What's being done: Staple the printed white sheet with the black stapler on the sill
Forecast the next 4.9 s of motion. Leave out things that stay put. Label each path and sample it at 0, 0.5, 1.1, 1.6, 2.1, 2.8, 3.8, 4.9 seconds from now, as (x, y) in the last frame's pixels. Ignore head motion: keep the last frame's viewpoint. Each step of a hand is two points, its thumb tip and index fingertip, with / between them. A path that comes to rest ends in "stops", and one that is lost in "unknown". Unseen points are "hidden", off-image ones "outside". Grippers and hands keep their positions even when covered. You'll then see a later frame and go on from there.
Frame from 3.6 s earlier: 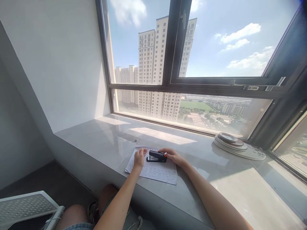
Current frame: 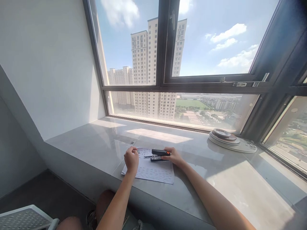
small strip of staples: (132, 142) (132, 142) (132, 142) (132, 142) (132, 142) (132, 142) (132, 142) (141, 149)
short staple strip pieces: hidden hidden hidden (153, 148) (159, 149) (183, 145) (179, 144) (181, 146)
left hand: (135, 151)/(138, 149) (137, 151)/(140, 151) (138, 150)/(139, 147) (151, 144)/(150, 146) (162, 148)/(160, 148) (144, 159)/(147, 154) (133, 143)/(134, 142) (139, 149)/(142, 150)
right hand: (161, 156)/(163, 155) (158, 163)/(159, 160) (157, 163)/(159, 159) (159, 151)/(158, 144) (160, 151)/(157, 149) (184, 145)/(183, 145) (182, 147)/(179, 146) (180, 146)/(176, 145)

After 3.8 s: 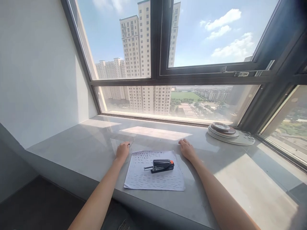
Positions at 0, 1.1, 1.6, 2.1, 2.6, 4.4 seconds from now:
small strip of staples: (129, 144) (139, 154) hidden hidden hidden hidden
left hand: (129, 145)/(131, 144) (137, 154)/(140, 154) (150, 166)/(152, 165) (151, 167)/(154, 165) (152, 168)/(154, 166) (125, 156)/(121, 152)
right hand: (182, 145)/(179, 144) (180, 144)/(176, 144) (162, 174)/(157, 162) (161, 170)/(162, 166) (162, 170)/(163, 165) unknown

